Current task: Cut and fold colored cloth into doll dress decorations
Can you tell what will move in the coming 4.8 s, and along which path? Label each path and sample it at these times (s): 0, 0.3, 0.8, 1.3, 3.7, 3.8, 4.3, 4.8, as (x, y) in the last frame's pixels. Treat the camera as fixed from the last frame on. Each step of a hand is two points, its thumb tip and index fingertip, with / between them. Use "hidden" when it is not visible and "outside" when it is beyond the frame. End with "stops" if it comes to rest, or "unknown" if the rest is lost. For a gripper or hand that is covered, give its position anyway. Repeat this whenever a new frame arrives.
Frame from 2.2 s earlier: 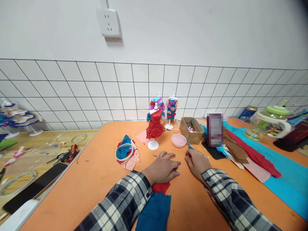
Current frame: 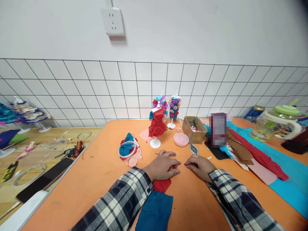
teal cloth piece: (156, 212) (156, 212) (156, 212) (156, 212) (156, 201) (154, 198) (154, 197) (153, 195)
left hand: (180, 173)/(180, 168) (180, 173)/(180, 169) (180, 172)/(179, 169) (181, 173)/(179, 169) (157, 223)/(163, 193) (155, 216)/(161, 189) (154, 213)/(159, 188) (154, 207)/(160, 183)

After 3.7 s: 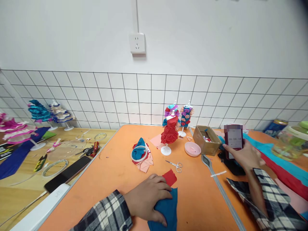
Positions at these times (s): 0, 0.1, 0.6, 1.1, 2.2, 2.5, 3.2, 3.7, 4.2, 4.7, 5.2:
teal cloth piece: (167, 209) (165, 206) (165, 205) (164, 202) (164, 198) (164, 197) (166, 170) (154, 156) (160, 159) (165, 165) (166, 165)
small metal scissors: (175, 166) (175, 166) (175, 166) (175, 166) (175, 166) (175, 166) (181, 167) (181, 177) (179, 190) (179, 190) (180, 193)
left hand: (170, 230)/(175, 201) (168, 223)/(173, 196) (166, 220)/(171, 195) (166, 213)/(171, 190) (163, 198)/(161, 170) (167, 192)/(159, 158) (170, 172)/(169, 165) (160, 162)/(155, 150) (167, 174)/(161, 157) (173, 182)/(161, 155) (172, 183)/(153, 151)

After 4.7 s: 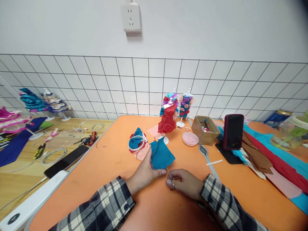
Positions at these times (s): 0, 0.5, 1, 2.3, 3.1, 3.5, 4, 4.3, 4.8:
left hand: (168, 171)/(158, 145) (168, 171)/(149, 141) (166, 166)/(149, 143) (165, 166)/(165, 152) (166, 165)/(163, 152) (167, 168)/(164, 155) (168, 170)/(166, 158) (166, 168)/(165, 159) (163, 164)/(160, 155)

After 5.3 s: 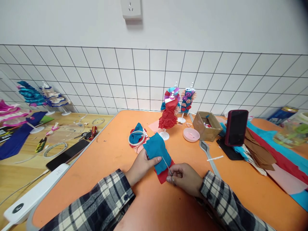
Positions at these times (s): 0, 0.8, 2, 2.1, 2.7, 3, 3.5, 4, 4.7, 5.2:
teal cloth piece: (157, 152) (160, 153) (162, 155) (163, 155) (161, 154) (162, 155) (163, 156) stops
left hand: (163, 158)/(159, 148) (166, 161)/(161, 149) (164, 157)/(160, 150) (165, 158)/(161, 151) (165, 158)/(161, 150) (166, 159)/(162, 150) (165, 159)/(160, 148) (162, 156)/(161, 152) (166, 160)/(164, 157) (167, 162)/(162, 159)

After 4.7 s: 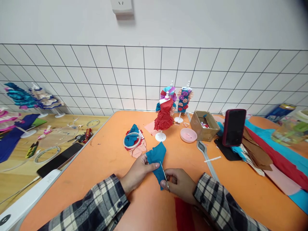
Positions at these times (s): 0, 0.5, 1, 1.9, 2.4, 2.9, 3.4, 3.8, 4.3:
teal cloth piece: (157, 162) (158, 161) (157, 164) (159, 169) (160, 170) (159, 172) (159, 172) (160, 177) (161, 179)
left hand: (161, 165)/(159, 161) (162, 166)/(157, 163) (159, 161)/(157, 161) (159, 162)/(160, 160) (160, 163)/(162, 163) (161, 165)/(162, 167) (160, 164)/(159, 166) (161, 166)/(160, 168) (161, 166)/(162, 169)

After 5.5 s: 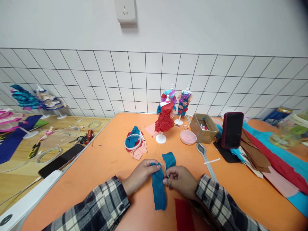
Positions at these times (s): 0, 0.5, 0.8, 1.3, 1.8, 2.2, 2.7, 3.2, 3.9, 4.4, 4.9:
teal cloth piece: (158, 187) (163, 178) (158, 189) (158, 181) (152, 158) (141, 157) (140, 160) stops
small teal cloth piece: (169, 160) (169, 160) (169, 160) (169, 160) (169, 160) (169, 160) (171, 159) (173, 158) (166, 164) (155, 161) (151, 162)
small metal scissors: (167, 176) (174, 163) (167, 164) (165, 165) (165, 166) (166, 167) (166, 168) (166, 168) (166, 168) (166, 168) (168, 163)
left hand: (162, 166)/(161, 173) (157, 165)/(158, 158) (151, 169)/(156, 155) (150, 164)/(153, 154) (131, 148)/(135, 145) (130, 147)/(132, 147) (130, 152)/(134, 151) (160, 159)/(161, 148) (171, 169)/(168, 153) (158, 160)/(158, 160) (155, 157)/(155, 157)
right hand: (164, 183)/(165, 181) (171, 172)/(170, 160) (167, 177)/(170, 167) (164, 165)/(163, 162) (151, 151)/(148, 151) (140, 157)/(139, 152) (162, 155)/(161, 154) (177, 151)/(177, 150) (170, 160)/(171, 159) (171, 158)/(169, 157) (177, 167)/(172, 166)

